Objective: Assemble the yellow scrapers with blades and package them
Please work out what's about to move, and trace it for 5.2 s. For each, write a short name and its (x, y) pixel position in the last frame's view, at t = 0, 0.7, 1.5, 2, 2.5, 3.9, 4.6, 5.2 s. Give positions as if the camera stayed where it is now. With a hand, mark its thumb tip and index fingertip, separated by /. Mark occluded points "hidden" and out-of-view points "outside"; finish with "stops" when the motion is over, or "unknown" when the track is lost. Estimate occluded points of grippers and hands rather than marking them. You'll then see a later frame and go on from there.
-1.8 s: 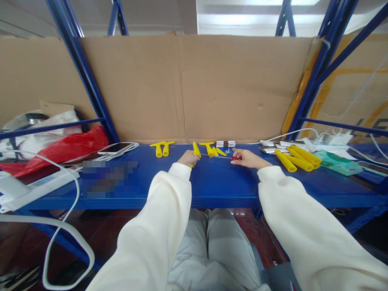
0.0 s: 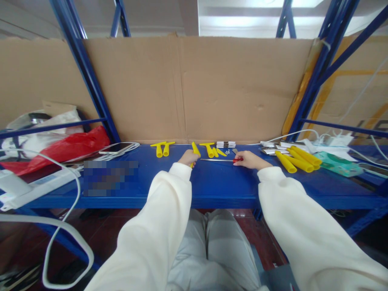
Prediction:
yellow plastic scraper: (195, 153) (207, 150) (208, 152) stops
red-handled screwdriver: (234, 160) (231, 159) (247, 160) stops
left hand: (200, 157)/(200, 157) (205, 157)/(214, 148) (205, 160)/(214, 153) stops
right hand: (233, 164)/(235, 163) (230, 153)/(225, 154) (226, 156)/(225, 156) (220, 151)/(218, 152) (217, 154)/(216, 156) stops

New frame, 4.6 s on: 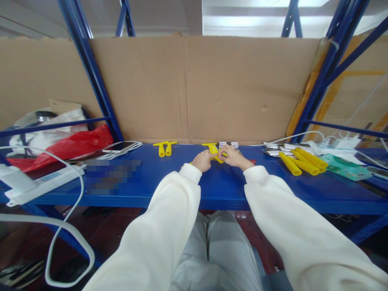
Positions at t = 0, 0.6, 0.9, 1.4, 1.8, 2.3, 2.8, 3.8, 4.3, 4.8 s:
right hand: (219, 156)/(218, 158) (220, 157)/(219, 159) (220, 156)/(219, 158) (218, 154)/(220, 153) (218, 154)/(221, 152) (219, 153)/(223, 150) (217, 152)/(218, 151) (217, 152)/(219, 152) (218, 150)/(217, 151) (217, 152)/(214, 152)

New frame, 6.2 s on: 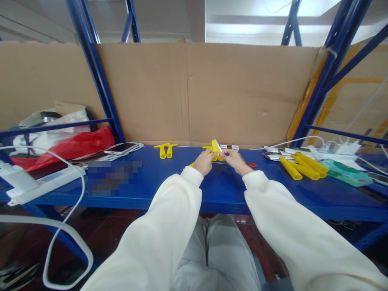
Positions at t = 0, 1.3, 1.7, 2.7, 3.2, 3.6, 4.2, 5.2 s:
yellow plastic scraper: (214, 150) (215, 146) (216, 148) (209, 161) (212, 162) stops
left hand: (208, 159)/(218, 153) (209, 153)/(218, 147) (208, 159)/(220, 148) (217, 155)/(211, 141) (219, 159)/(217, 147) (219, 160)/(218, 149) (219, 161)/(218, 150) (220, 162)/(223, 150)
right hand: (220, 154)/(221, 156) (219, 147)/(219, 150) (221, 148)/(220, 152) (236, 157)/(232, 157) (234, 156)/(231, 157) (232, 156)/(231, 158) (229, 150)/(228, 153) (220, 152)/(220, 151)

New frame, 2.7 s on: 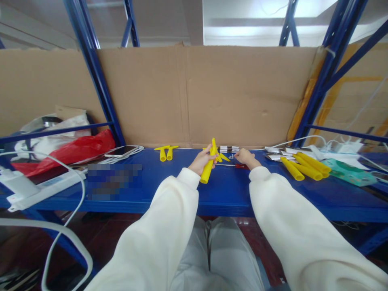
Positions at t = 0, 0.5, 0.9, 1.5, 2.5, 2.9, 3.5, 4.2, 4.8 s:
red-handled screwdriver: (236, 166) (236, 166) (236, 166) (236, 166) (236, 166) (236, 166) (236, 166) (237, 165) (244, 156)
left hand: (218, 156)/(212, 143) (220, 160)/(217, 149) (220, 162)/(219, 150) (219, 162)/(219, 151) (220, 164)/(224, 152) (223, 166)/(226, 154) (218, 159)/(218, 147) (211, 156)/(209, 146) (209, 155)/(206, 145)
right hand: (237, 158)/(233, 158) (235, 157)/(232, 158) (233, 158)/(232, 159) (230, 152)/(229, 154) (220, 153)/(221, 153) (222, 155)/(224, 156) (227, 156)/(229, 159) (238, 168)/(238, 167) (245, 159)/(246, 157)

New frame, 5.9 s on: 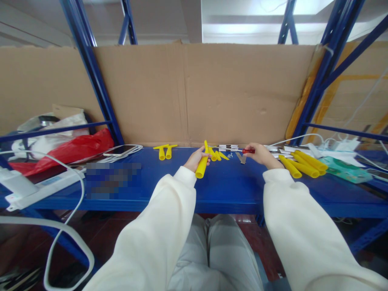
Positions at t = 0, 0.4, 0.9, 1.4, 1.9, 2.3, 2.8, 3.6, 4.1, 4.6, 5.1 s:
yellow plastic scraper: (203, 160) (203, 160) (198, 163) stops
red-handled screwdriver: (244, 150) (244, 152) (242, 156) stops
right hand: (245, 154)/(244, 152) (245, 154)/(244, 153) (241, 160)/(242, 160) (238, 162)/(242, 164) (235, 163)/(244, 159) (236, 162)/(244, 164) (237, 160)/(243, 163) (240, 161)/(240, 161) (239, 161)/(241, 161) (241, 161)/(241, 160) (242, 161)/(242, 160)

